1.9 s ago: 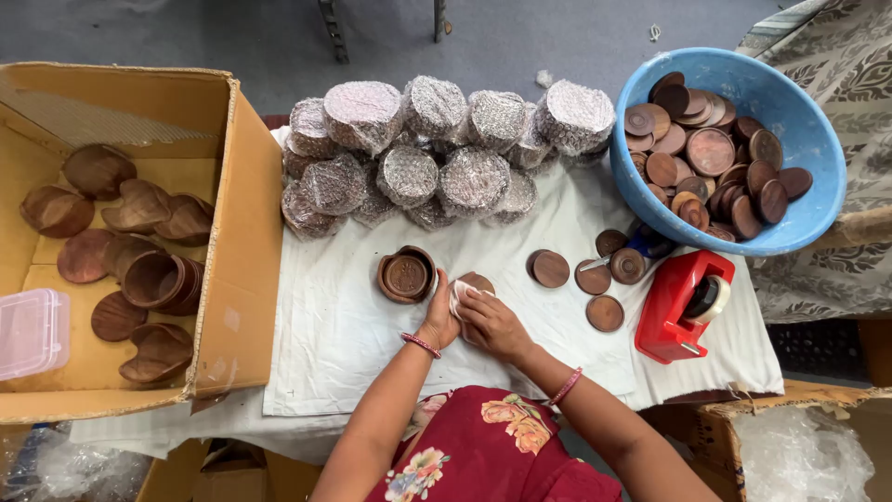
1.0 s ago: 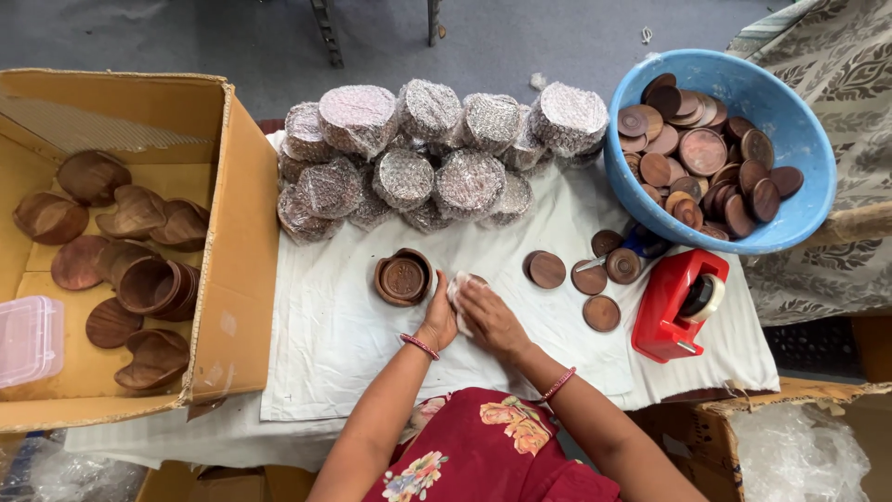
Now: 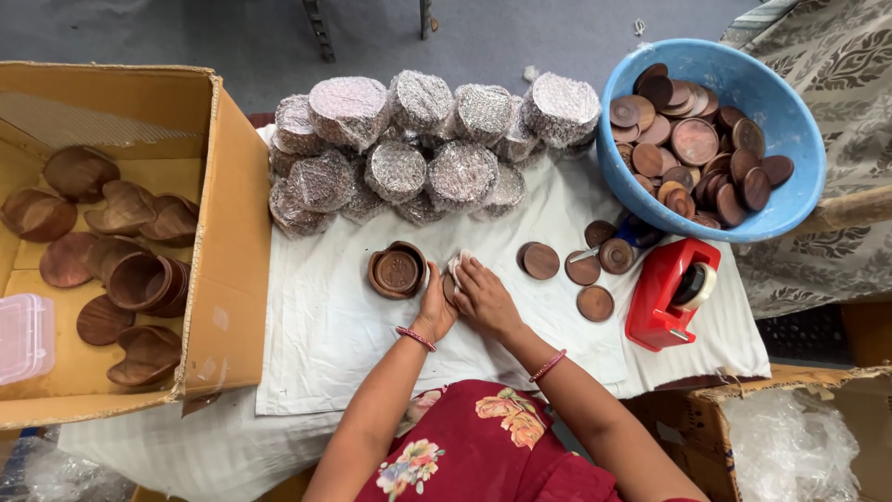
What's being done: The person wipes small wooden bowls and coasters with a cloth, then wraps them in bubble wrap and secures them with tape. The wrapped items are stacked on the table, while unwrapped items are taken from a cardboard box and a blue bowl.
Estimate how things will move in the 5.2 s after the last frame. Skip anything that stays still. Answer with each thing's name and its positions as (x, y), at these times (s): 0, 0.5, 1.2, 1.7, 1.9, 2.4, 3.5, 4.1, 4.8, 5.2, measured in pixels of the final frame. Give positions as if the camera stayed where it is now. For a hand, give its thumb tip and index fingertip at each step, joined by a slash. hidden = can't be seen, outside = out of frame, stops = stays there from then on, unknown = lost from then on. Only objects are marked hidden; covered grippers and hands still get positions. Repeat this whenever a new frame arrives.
white wiping cloth: (456, 266) (501, 278) (454, 263) (451, 267) (454, 282) (460, 284) (462, 267) (482, 287) (481, 274) (466, 272)
round brown wooden coaster: (467, 283) (468, 285) (452, 286) (463, 284) (467, 283) (465, 282) (473, 304) (476, 302) (464, 266) (465, 255)
left hand: (429, 262)/(464, 261) (444, 266)/(465, 265) (437, 264)/(464, 263) (439, 266)/(463, 267) (432, 265)/(462, 266) (438, 267)/(461, 267) (472, 278)/(481, 279) (475, 300)/(475, 288) (451, 260)/(484, 260) (443, 254)/(482, 253)
right hand: (457, 295)/(458, 267) (498, 282)/(503, 265) (460, 300)/(455, 271) (463, 302)/(450, 279) (465, 315)/(448, 296) (460, 318)/(453, 295) (473, 294)/(461, 267) (478, 290)/(487, 282) (490, 294)/(484, 276) (455, 310)/(463, 278)

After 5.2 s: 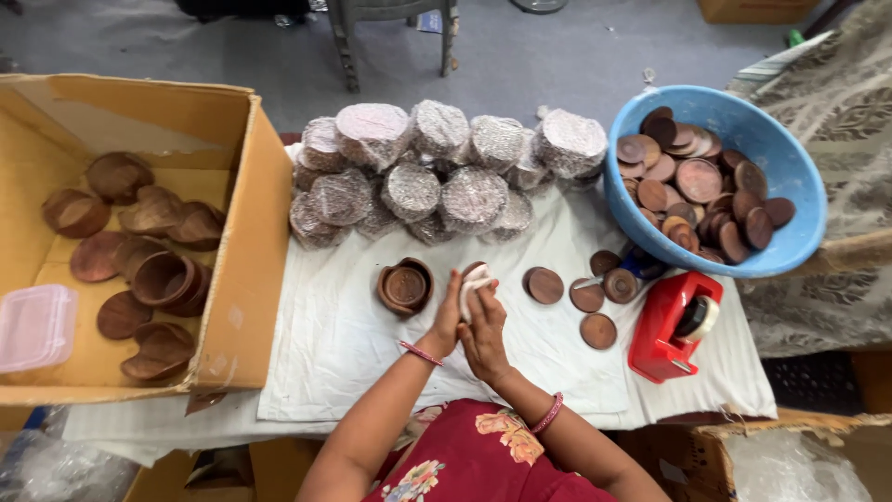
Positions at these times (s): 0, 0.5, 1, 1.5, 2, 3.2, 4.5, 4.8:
white wiping cloth: (472, 289) (511, 292) (571, 284) (544, 268) (552, 290) (470, 309) (467, 295) (474, 317)
round brown wooden coaster: (472, 275) (422, 278) (418, 279) (414, 284) stops
small reddish wooden coaster: (545, 286) (545, 286) (545, 286) (543, 293) (542, 301) (477, 305) hidden hidden
left hand: (452, 271)/(489, 274) (440, 288)/(415, 251) (425, 290)/(417, 258) (422, 292)/(408, 256) (506, 330)/(502, 312) (453, 288)/(476, 294) (449, 285)/(477, 289) (474, 296)/(484, 300)
right hand: (459, 324)/(469, 294) (527, 277)/(522, 282) (594, 272)/(589, 275) (530, 286)/(545, 262) (549, 298)/(553, 282) (477, 346)/(466, 326) (462, 323)/(457, 295) (470, 310)/(473, 289)

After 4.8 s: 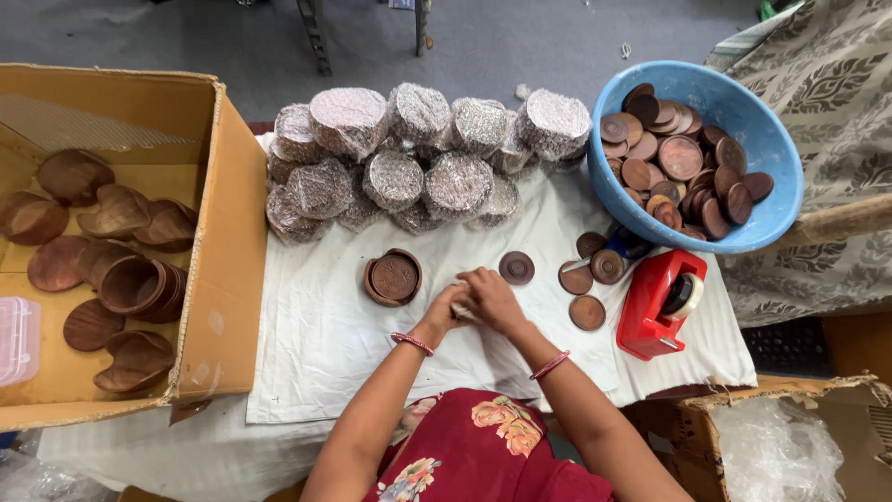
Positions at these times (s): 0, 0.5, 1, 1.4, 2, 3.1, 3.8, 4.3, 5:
white wiping cloth: (461, 305) (491, 299) (484, 288) (467, 261) (466, 255) (472, 268) (463, 269) (475, 272) (474, 240)
small reddish wooden coaster: hidden (469, 286) (469, 266) (455, 264) (455, 259) (456, 264) (457, 268) (458, 246) (462, 267)
left hand: (460, 284)/(470, 286) (466, 287)/(464, 272) (466, 273)/(464, 259) (447, 262)/(452, 261) (444, 258)/(448, 255) (450, 273)/(443, 266) (446, 264)/(452, 263) (453, 257)/(446, 250) (454, 245)/(476, 245)
right hand: (456, 299)/(459, 277) (485, 283)/(482, 286) (490, 267)/(482, 271) (462, 270)/(468, 256) (462, 264)/(465, 249) (470, 263)/(474, 254) (463, 275)/(470, 262) (471, 256)/(470, 256) (474, 239)/(475, 227)

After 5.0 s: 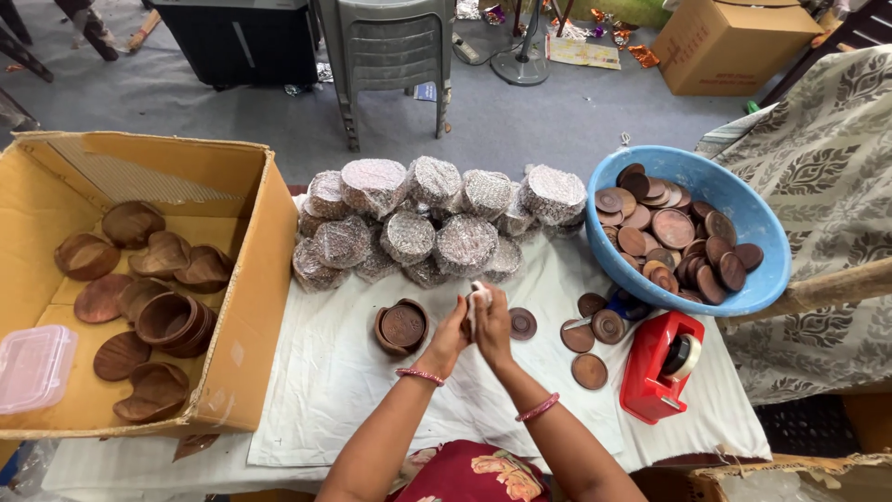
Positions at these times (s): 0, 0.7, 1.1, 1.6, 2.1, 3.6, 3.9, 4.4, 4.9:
white wiping cloth: (478, 296) (454, 300) (479, 292) (476, 311) (497, 325) (492, 316) (466, 318) (462, 321) (487, 325)
small reddish wooden coaster: (467, 321) hidden hidden hidden (410, 315) (398, 314) stops
small dark ringed wooden coaster: (520, 323) (520, 323) (520, 323) (520, 323) hidden hidden hidden hidden (458, 327)
left hand: (460, 299)/(480, 301) (426, 288)/(459, 284) (470, 316)/(476, 293) (487, 331)/(489, 307) (425, 324)/(405, 287) (472, 332)/(453, 316) (444, 307)/(469, 311) (446, 317)/(463, 309) (458, 323)/(458, 307)
right hand: (478, 295)/(480, 284) (452, 337)/(443, 311) (490, 298)/(487, 284) (503, 303)/(475, 305) (524, 305)/(506, 303) (502, 334)/(500, 317) (465, 354)/(457, 329) (456, 341)/(452, 315) (484, 316)/(484, 310)

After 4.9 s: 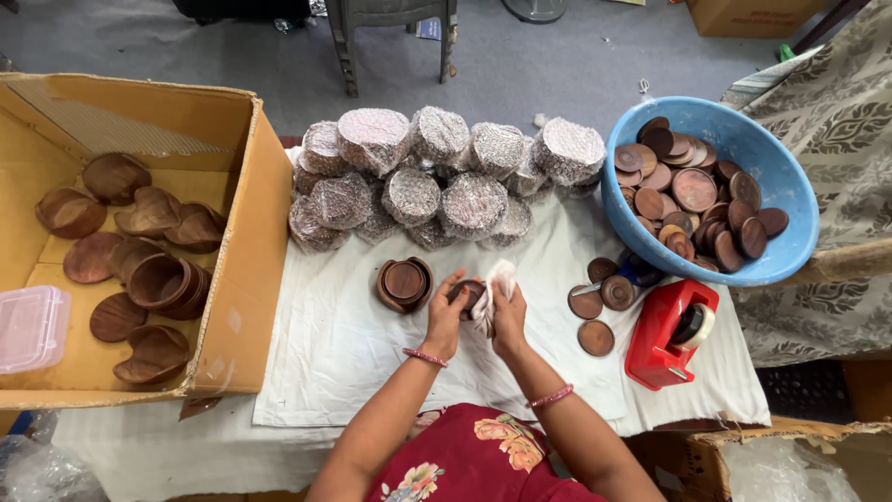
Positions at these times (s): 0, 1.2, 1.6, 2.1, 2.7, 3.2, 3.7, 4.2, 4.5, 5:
white wiping cloth: (495, 290) (492, 296) (475, 309) (471, 289) (499, 287) (475, 284) (511, 256) (469, 271) (466, 277) (475, 293)
left hand: (465, 288)/(465, 272) (464, 284)/(484, 278) (456, 283)/(463, 274) (435, 266)/(479, 277) (446, 282)/(470, 280) (461, 278)/(490, 271) (463, 276)/(488, 275) (456, 277)/(483, 274) (429, 261)/(471, 272) (452, 272)/(457, 264)
right hand: (492, 282)/(491, 274) (475, 288)/(480, 284) (469, 307)/(467, 298) (453, 325)/(449, 292) (513, 272)/(517, 260) (479, 271)/(492, 249) (518, 250)/(517, 240) (486, 271)/(476, 262) (450, 300)/(445, 278) (503, 262)/(487, 268)

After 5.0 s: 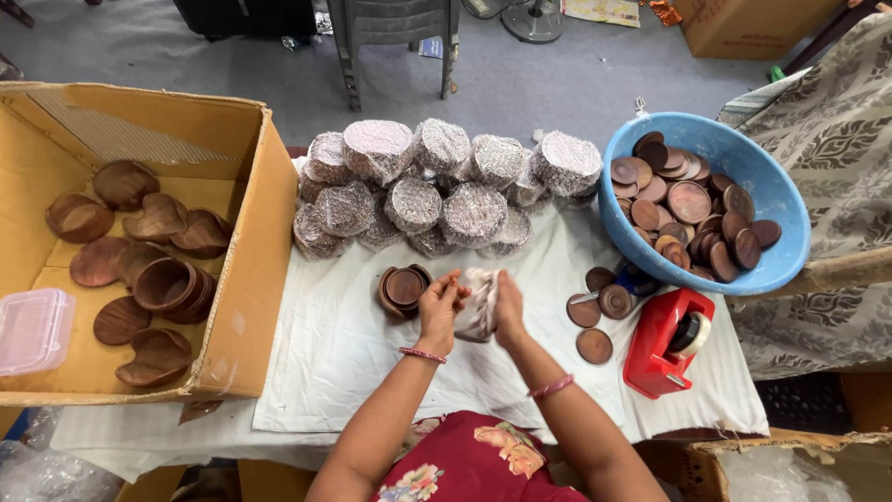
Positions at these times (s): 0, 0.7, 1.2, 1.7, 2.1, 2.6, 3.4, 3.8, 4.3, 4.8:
white wiping cloth: (477, 303) (510, 298) (471, 265) (451, 292) (508, 315) (530, 309) stops
small dark ringed wooden coaster: (472, 316) (472, 321) (462, 297) (451, 270) (402, 271) (402, 282) (441, 299) stops
clear bubble wrap sheet: hidden hidden hidden hidden hidden hidden outside outside outside (731, 429)
left hand: (454, 281)/(460, 273) (481, 322)/(474, 312) (444, 270)/(470, 264) (435, 264)/(445, 246) (405, 262)/(402, 258) (403, 273)/(400, 263) (562, 324)/(559, 300) (695, 425)/(704, 413) (771, 501)/(774, 451) (720, 401)/(718, 410)
right hand: (505, 271)/(488, 278) (525, 286)/(521, 282) (466, 288)/(465, 268) (457, 298)/(455, 299) (502, 300)/(512, 283) (535, 318)/(556, 293) outside outside (784, 476)/(790, 459) (743, 432)/(782, 410)

